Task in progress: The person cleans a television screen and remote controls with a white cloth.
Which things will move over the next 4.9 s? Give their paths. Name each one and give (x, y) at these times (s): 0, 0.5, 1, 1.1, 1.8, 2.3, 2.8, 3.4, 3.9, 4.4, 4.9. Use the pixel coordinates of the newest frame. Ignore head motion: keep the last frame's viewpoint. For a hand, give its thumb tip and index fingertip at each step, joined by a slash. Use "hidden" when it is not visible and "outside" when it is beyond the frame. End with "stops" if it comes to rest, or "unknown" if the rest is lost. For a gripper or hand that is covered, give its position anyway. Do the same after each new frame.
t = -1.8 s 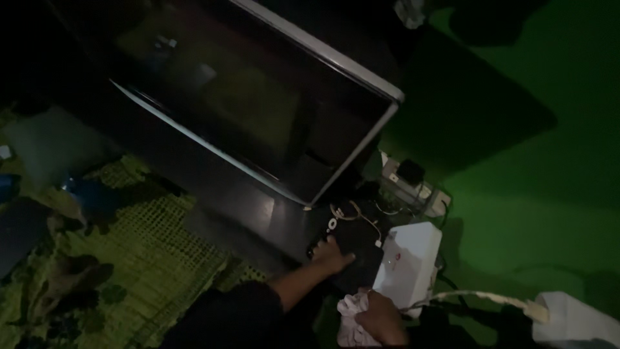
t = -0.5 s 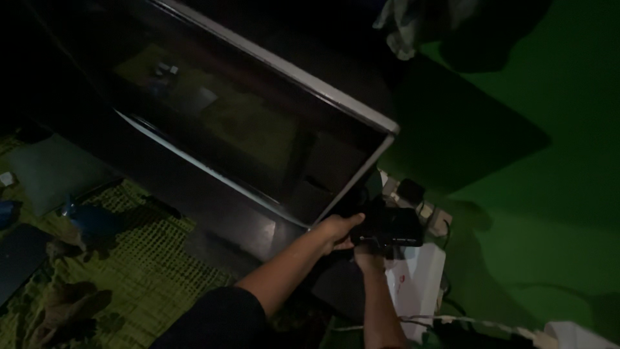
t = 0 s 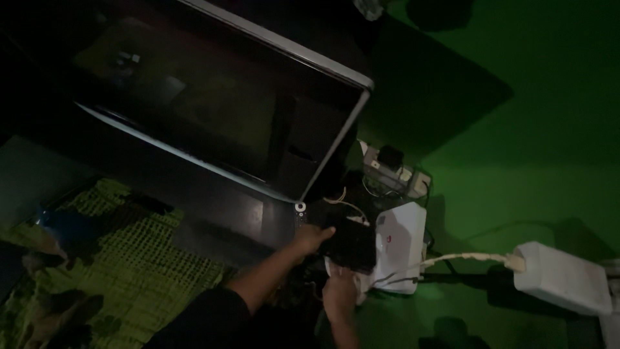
white cloth: (347, 279) (320, 340) (360, 308) (373, 302) (362, 297) (361, 296) (376, 309) (391, 303) (393, 302) (380, 299) (367, 302)
black remote control: (300, 219) (300, 219) (300, 219) (303, 225) (317, 240) (318, 235) (320, 229) (322, 224) stops
white remote control with dark back: hidden hidden hidden hidden hidden hidden hidden hidden hidden (450, 198) (356, 203)
left hand: (334, 229)/(326, 244) (330, 246)/(315, 238) (324, 254)/(317, 241) (314, 246)/(312, 235) (310, 255)/(312, 227) (319, 272)/(315, 226) (429, 226)/(431, 219) (488, 220)/(487, 212) (482, 221)/(484, 212) (453, 198)/(457, 186) (347, 168)/(359, 182)
right hand: (335, 281)/(335, 262) (343, 309)/(343, 317) (381, 315)/(389, 315) (392, 307)/(407, 298) (389, 286)/(410, 273) (390, 286)/(408, 277) (406, 289)/(420, 288) (411, 288)/(418, 294) (416, 287)/(422, 292) (409, 280)/(422, 267) (403, 273)/(412, 247)

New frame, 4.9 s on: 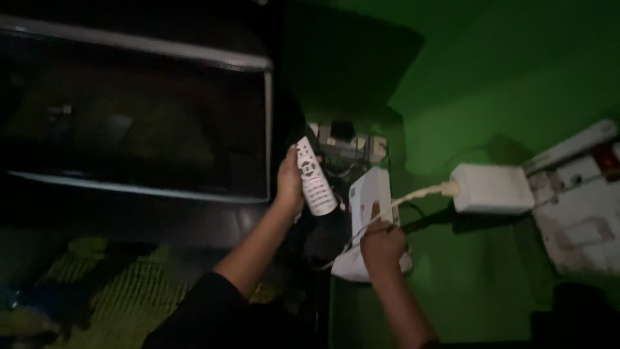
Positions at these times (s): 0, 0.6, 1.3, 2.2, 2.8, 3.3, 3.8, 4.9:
white cloth: (353, 266) (288, 289) outside outside outside outside outside outside
white remote control with dark back: (314, 177) (254, 259) (80, 313) outside outside outside outside outside
left hand: (294, 147)/(312, 157) (230, 221)/(262, 213) (35, 318)/(75, 291) outside outside outside outside outside
right hand: (377, 229)/(379, 203) (302, 253)/(316, 244) (34, 344)/(21, 338) outside outside outside outside outside

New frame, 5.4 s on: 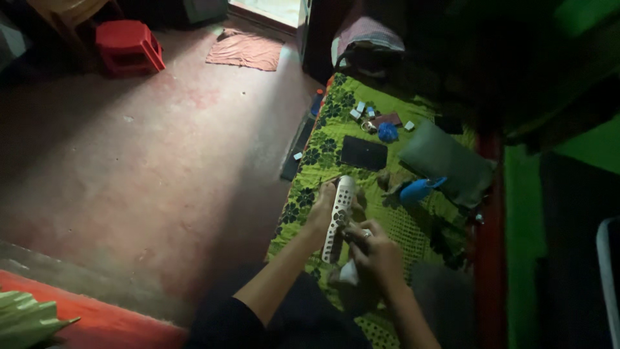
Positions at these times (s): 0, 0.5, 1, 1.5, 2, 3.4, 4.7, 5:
white cloth: (350, 269) (347, 272) (329, 283) (337, 278) (347, 273) (337, 273) (337, 246) (304, 299)
white remote control with dark back: (338, 219) (333, 215) (337, 211) (336, 213) (333, 212) (320, 206) (326, 222) (312, 220)
left hand: (328, 184)/(342, 189) (323, 180)/(336, 185) (325, 181)/(343, 189) (324, 179)/(339, 186) (319, 179)/(339, 188) (300, 176)/(326, 184) (321, 196)/(334, 204) (305, 190)/(321, 197)
right hand: (348, 243)/(344, 230) (346, 248)/(341, 233) (341, 250)/(335, 237) (341, 251)/(338, 235) (347, 249)/(339, 238) (337, 253)/(327, 243) (355, 209)/(353, 201) (314, 259)/(306, 245)

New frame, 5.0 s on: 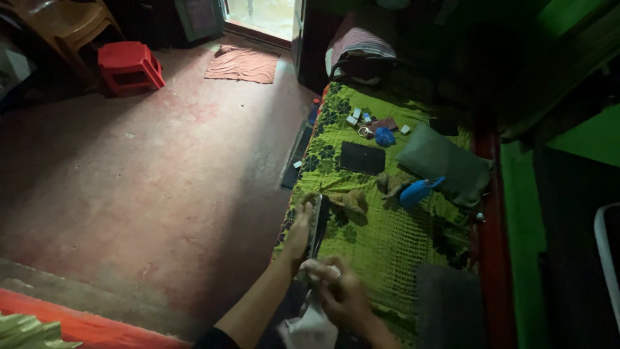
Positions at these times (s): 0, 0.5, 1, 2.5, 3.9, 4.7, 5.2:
white cloth: (312, 315) (326, 285) (343, 269) (351, 298) outside outside outside
white remote control with dark back: (316, 235) (320, 246) (321, 269) (351, 250) (351, 300) outside outside
left hand: (307, 205)/(323, 211) (316, 211)/(333, 219) (328, 247)/(338, 236) (347, 225)/(356, 233) (343, 259)/(371, 279) outside outside
right hand: (320, 274)/(310, 261) (335, 259)/(325, 240) (352, 245)/(352, 231) (353, 277)/(345, 263) outside/(361, 346) outside outside

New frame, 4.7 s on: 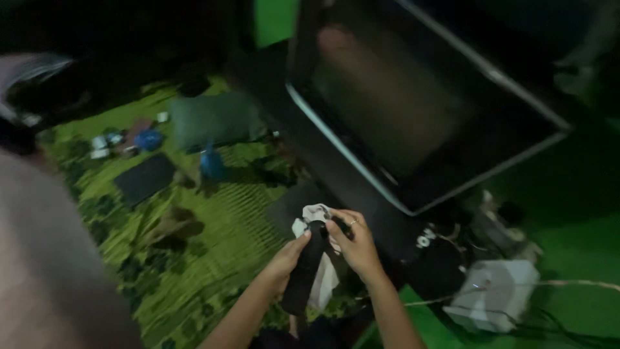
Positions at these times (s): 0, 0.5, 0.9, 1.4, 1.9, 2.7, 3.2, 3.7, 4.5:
white cloth: (322, 252) (444, 255) (504, 298) (517, 256) (508, 266) (515, 272) (511, 279) (564, 246) (539, 274)
white remote control with dark back: (304, 269) (464, 286) (490, 332) outside outside (612, 295) hidden hidden hidden
left hand: (309, 231)/(321, 244) (455, 297)/(450, 273) (484, 341)/(498, 314) (515, 281)/(524, 270) (527, 260)/(526, 252) (532, 264)/(531, 259) (536, 265)/(526, 265) (549, 259)/(536, 248) (560, 257)/(547, 258)
right hand: (329, 223)/(331, 212) (448, 278)/(454, 268) (490, 331)/(497, 322) outside (618, 300)/outside outside outside (563, 253)/(580, 230) (603, 295)/outside

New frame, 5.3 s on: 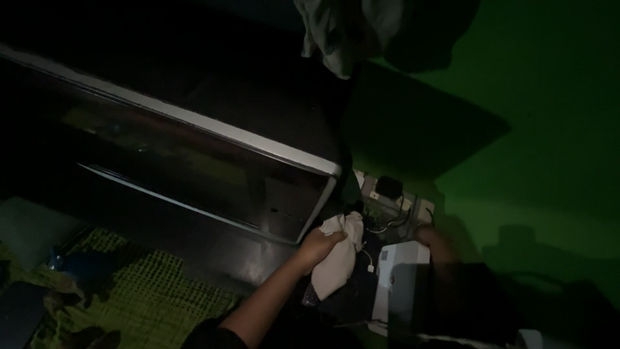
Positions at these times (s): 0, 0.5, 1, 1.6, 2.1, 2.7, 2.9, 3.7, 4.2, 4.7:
white cloth: (337, 257) (338, 257) (337, 260) (345, 252) (360, 223) (376, 192) (366, 175) (346, 156) hidden hidden
left hand: (344, 236)/(344, 232) (346, 237)/(329, 224) (343, 239)/(339, 225) (337, 212)/(358, 219) (342, 231)/(338, 221) (342, 236)/(338, 225) (347, 225)/(341, 223) (332, 243)/(324, 224) (314, 259)/(308, 240) (292, 266)/(293, 254)
right hand: (414, 240)/(420, 235) (426, 224)/(432, 218) (437, 213)/(445, 206) (341, 237)/(345, 218) (347, 189)/(346, 189) (388, 200)/(395, 176) (371, 178)/(382, 172) (317, 173)/(322, 176) (294, 209)/(299, 205) (305, 246)/(304, 244)

